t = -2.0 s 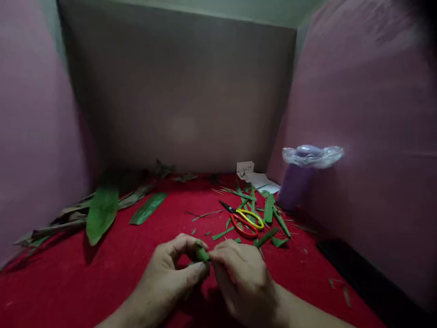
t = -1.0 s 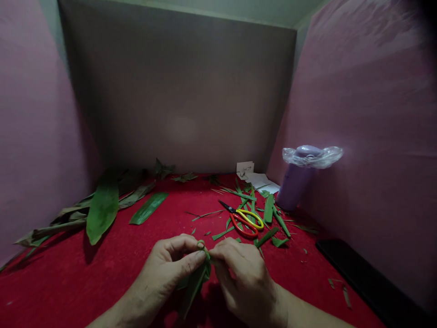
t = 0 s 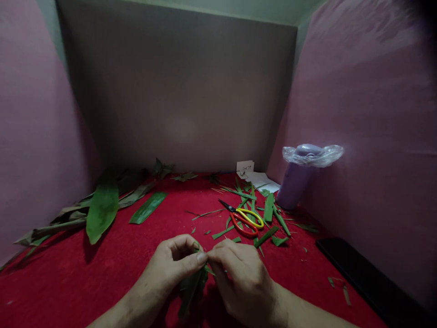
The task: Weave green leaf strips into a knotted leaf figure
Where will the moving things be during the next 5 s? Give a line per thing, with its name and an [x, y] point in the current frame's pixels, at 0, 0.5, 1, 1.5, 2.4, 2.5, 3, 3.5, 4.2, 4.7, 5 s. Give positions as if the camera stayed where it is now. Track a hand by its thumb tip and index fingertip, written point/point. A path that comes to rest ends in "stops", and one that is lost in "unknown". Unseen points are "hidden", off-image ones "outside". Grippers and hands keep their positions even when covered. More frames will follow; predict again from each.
left hand: [209, 253]/[202, 256] [207, 253]/[203, 258] [208, 254]/[203, 257] [206, 256]/[203, 256] [208, 254]/[202, 256] [208, 254]/[202, 256] [208, 256]/[202, 256] [212, 261]/[205, 269] [208, 257]/[204, 261] [210, 261]/[206, 265] [210, 255]/[201, 259]
right hand: [215, 261]/[206, 267] [216, 262]/[207, 268] [216, 264]/[206, 268] [215, 260]/[211, 269] [217, 259]/[211, 265] [217, 259]/[210, 264] [217, 257]/[207, 262] [218, 253]/[208, 257] [217, 257]/[208, 256] [212, 252]/[211, 260] [214, 240]/[213, 253]

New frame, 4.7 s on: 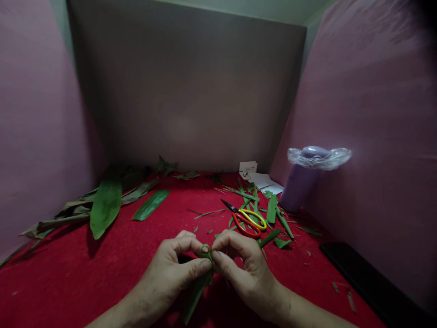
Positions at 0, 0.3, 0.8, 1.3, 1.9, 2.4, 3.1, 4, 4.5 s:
knotted green leaf figure: [203, 276] [201, 273] [195, 261] [192, 257] [202, 275] [204, 282] [200, 281] stops
left hand: [213, 261]/[209, 264] [213, 254]/[204, 257] [205, 242]/[198, 250] [200, 235]/[195, 245] [213, 257]/[205, 262] [216, 268]/[210, 271] [214, 264]/[208, 263] stops
right hand: [215, 251]/[214, 260] [218, 239]/[216, 252] [216, 237]/[220, 250] [221, 235]/[220, 247] [213, 246]/[210, 248] [213, 246]/[217, 258] [219, 245]/[216, 249] [209, 257]/[210, 253] [211, 250]/[210, 251]

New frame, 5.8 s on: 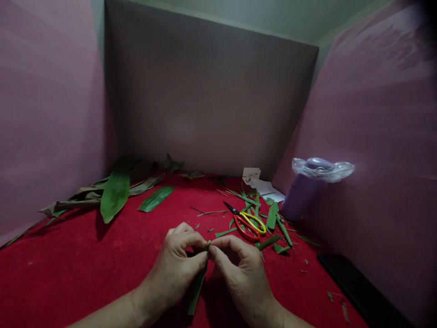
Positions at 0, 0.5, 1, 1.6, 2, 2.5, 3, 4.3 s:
knotted green leaf figure: [203, 270] [205, 273] [202, 271] [204, 273] [203, 270] [202, 271] [203, 272] [200, 259]
left hand: [207, 249]/[207, 262] [215, 254]/[213, 257] [212, 252]/[209, 259] [217, 255]/[212, 257] [214, 253]/[208, 254] [214, 253]/[205, 247] [215, 254]/[208, 255] [211, 242]/[206, 246]
right hand: [213, 248]/[208, 252] [217, 250]/[214, 255] [215, 249]/[208, 252] [218, 251]/[213, 257] [216, 252]/[207, 250] [215, 252]/[206, 249] [214, 250]/[210, 254] [219, 232]/[217, 230]

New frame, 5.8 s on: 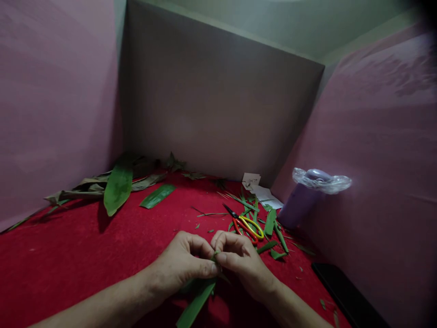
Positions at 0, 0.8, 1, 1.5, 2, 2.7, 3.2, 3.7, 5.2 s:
knotted green leaf figure: [209, 281] [213, 273] [213, 271] [211, 270] [208, 266] [207, 259] [197, 235] [200, 238] [203, 249]
left hand: [222, 269]/[219, 269] [224, 262]/[224, 261] [223, 260]/[224, 259] [221, 258]/[223, 259] [219, 253]/[218, 253] [217, 245]/[214, 245] [203, 222]/[201, 220] [207, 225]/[204, 225] [213, 236]/[212, 237]
right hand: [216, 256]/[220, 260] [218, 249]/[221, 251] [219, 248]/[220, 250] [220, 248]/[219, 246] [220, 244]/[221, 240] [225, 234]/[224, 244] [194, 279]/[201, 290] [197, 276]/[210, 285] [224, 242]/[222, 247]

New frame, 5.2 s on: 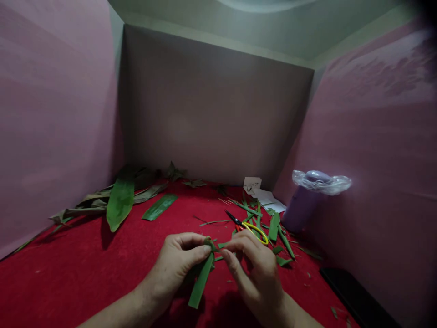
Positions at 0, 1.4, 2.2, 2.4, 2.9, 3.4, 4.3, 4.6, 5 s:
knotted green leaf figure: [207, 261] [214, 276] [209, 261] [207, 258] [209, 262] [210, 260] [210, 268] stops
left hand: [215, 248]/[215, 249] [225, 263]/[225, 262] [214, 248]/[215, 246] [212, 245]/[212, 240] [215, 248]/[215, 247] [215, 246]/[215, 244] [217, 254]/[213, 256] stops
right hand: [227, 254]/[226, 259] [225, 253]/[220, 258] [234, 242]/[227, 242] [221, 251]/[220, 248] [221, 253]/[221, 250] [221, 251]/[222, 258] [223, 255]/[222, 264] [220, 255]/[220, 264] [217, 261]/[220, 258]

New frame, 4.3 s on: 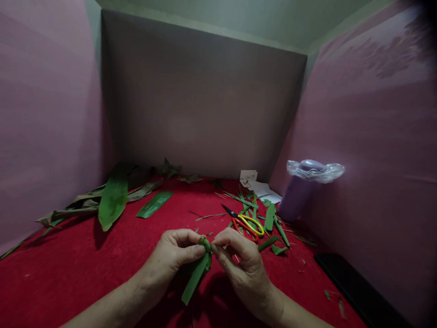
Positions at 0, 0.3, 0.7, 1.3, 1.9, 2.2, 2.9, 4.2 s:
knotted green leaf figure: [203, 261] [203, 262] [202, 265] [203, 275] [204, 280] [205, 280] [205, 277] [205, 271]
left hand: [210, 248]/[206, 249] [210, 249]/[207, 250] [211, 251]/[207, 252] [213, 262]/[206, 260] [213, 270]/[209, 268] [215, 270]/[210, 270] [215, 267]/[210, 263] [214, 259]/[215, 259]
right hand: [216, 249]/[215, 257] [214, 248]/[213, 257] [209, 254]/[213, 251] [209, 263]/[215, 257] [213, 261]/[215, 259] [209, 256]/[214, 256] [214, 250]/[210, 252] [217, 246]/[213, 252]

